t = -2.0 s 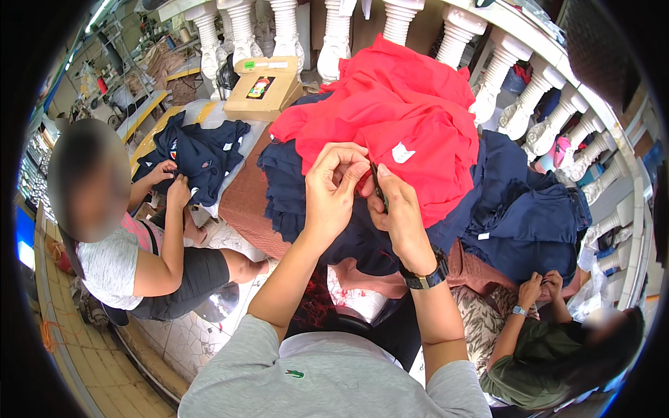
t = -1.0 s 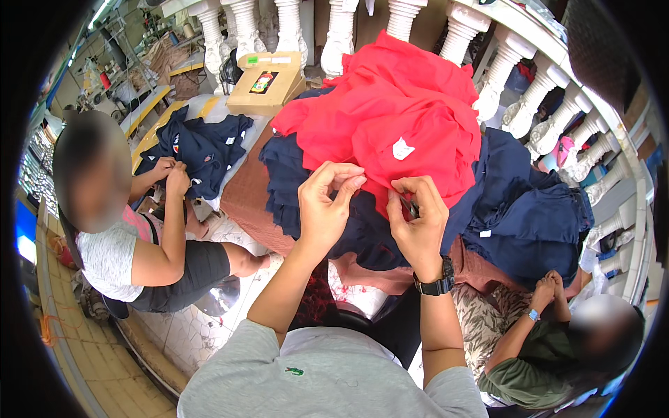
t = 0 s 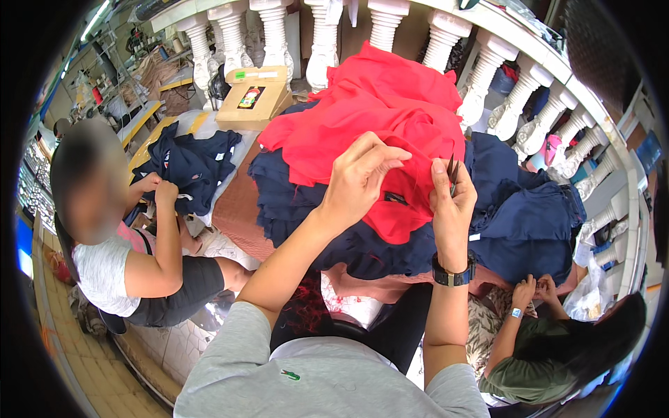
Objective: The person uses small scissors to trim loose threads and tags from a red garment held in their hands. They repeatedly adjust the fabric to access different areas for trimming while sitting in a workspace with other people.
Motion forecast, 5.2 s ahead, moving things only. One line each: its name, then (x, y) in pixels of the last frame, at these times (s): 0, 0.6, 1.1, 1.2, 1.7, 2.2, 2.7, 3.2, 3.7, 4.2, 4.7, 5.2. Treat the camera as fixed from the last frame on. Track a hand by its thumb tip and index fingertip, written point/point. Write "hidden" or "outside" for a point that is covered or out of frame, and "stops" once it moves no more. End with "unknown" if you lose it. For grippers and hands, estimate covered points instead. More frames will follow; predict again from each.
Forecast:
red shirt: (402, 141) (409, 148) (413, 146) (414, 144) (409, 143) (396, 155) (384, 148) (384, 152) (372, 163) (386, 131) (374, 133) (384, 147)
small black thread snips: (453, 176) (457, 183) (455, 184) (448, 187) (413, 199) (445, 205) (475, 157) (466, 177) (445, 233) (513, 85) (465, 96) (477, 170)
left hand: (393, 162)/(403, 153) (400, 161)/(397, 151) (407, 167)/(402, 167) (405, 167)/(401, 169) (403, 176)/(400, 176) (363, 159)/(367, 139) (314, 116)/(311, 99) (329, 142)/(315, 121) (268, 157)/(259, 162) (329, 89)/(327, 78) (322, 90)/(327, 82) (301, 172)/(311, 161)
right hand: (437, 163)/(432, 172) (443, 171)/(440, 177) (446, 172)/(439, 179) (467, 176)/(446, 183) (422, 178)/(404, 205) (426, 196)/(440, 186) (455, 149)/(470, 142) (441, 173)/(454, 163) (413, 240)/(423, 223) (472, 69)/(469, 63) (428, 90)/(449, 65) (465, 166)/(461, 151)

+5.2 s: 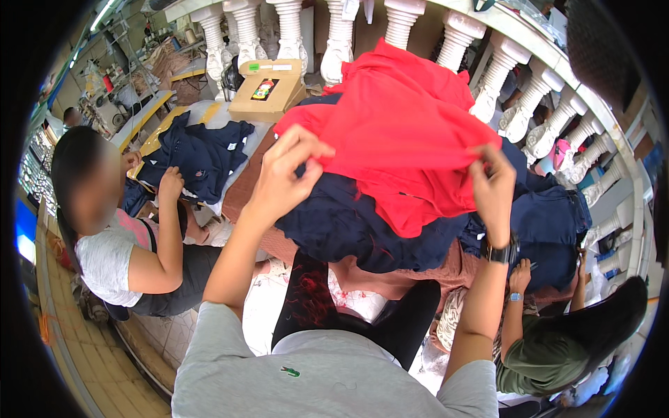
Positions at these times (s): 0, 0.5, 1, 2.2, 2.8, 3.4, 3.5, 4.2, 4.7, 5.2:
red shirt: (399, 141) (404, 136) (392, 127) (379, 142) (380, 143) (380, 139) (378, 146) (378, 147) (375, 147) (369, 159)
small black thread snips: (487, 167) (416, 174) (398, 161) (399, 155) (394, 175) (376, 170) (422, 165) (435, 186) (408, 107) (384, 137)
left hand: (316, 163)/(326, 153) (384, 149)/(376, 141) (367, 136)/(366, 141) (361, 179)/(356, 180) (358, 176)/(358, 181) (361, 176)/(361, 178) (347, 236)/(346, 229) (324, 177)/(322, 170) (303, 144)/(314, 130) (344, 143)/(343, 137)
right hand: (475, 163)/(472, 149) (400, 174)/(406, 163) (386, 161)/(395, 147) (399, 153)/(394, 154) (385, 175)/(388, 169) (382, 171)/(384, 169) (401, 166)/(408, 155) (437, 188)/(432, 174) (403, 107)/(407, 96) (368, 148)/(372, 134)

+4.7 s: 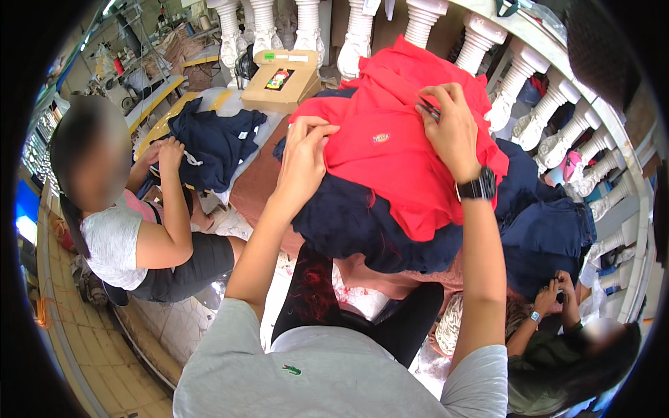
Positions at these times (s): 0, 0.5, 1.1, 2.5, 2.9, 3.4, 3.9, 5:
red shirt: (395, 146) (388, 158) (386, 159) (393, 159) (396, 165) (392, 162) (400, 152) (395, 147)
small black thread snips: (431, 109) (404, 137) (393, 139) (418, 138) (424, 143) (427, 152) (428, 151) (414, 174)
left hand: (322, 138)/(334, 125) (363, 140)/(363, 134) (361, 125)/(361, 128) (383, 165)/(371, 144) (382, 126)/(382, 125) (362, 210)/(359, 202) (387, 172)/(380, 157) (373, 172)/(363, 166)
right hand: (425, 109)/(431, 98) (387, 147)/(393, 133) (386, 141)/(389, 134) (399, 149)/(417, 124) (401, 158)/(428, 128) (402, 166)/(428, 135) (402, 166)/(428, 136) (400, 170)/(398, 160)

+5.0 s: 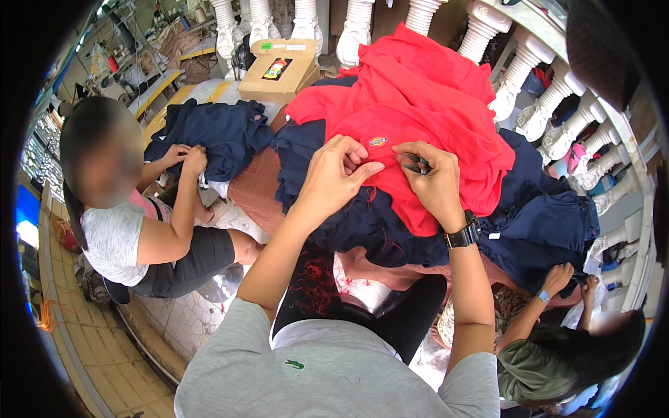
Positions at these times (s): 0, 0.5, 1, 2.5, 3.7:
red shirt: (397, 136) (390, 133) (382, 120) (451, 130) (397, 172)
small black thread snips: (417, 164) (416, 136) (392, 139) (573, 81) (508, 230)
left hand: (374, 162)/(363, 156) (364, 149)/(363, 157) (358, 141)/(362, 148) (400, 204)/(388, 179) (260, 206)/(259, 189)
right hand: (403, 160)/(400, 150) (396, 147)/(403, 125) (386, 146)/(383, 141) (561, 72)/(556, 71) (494, 215)/(499, 216)

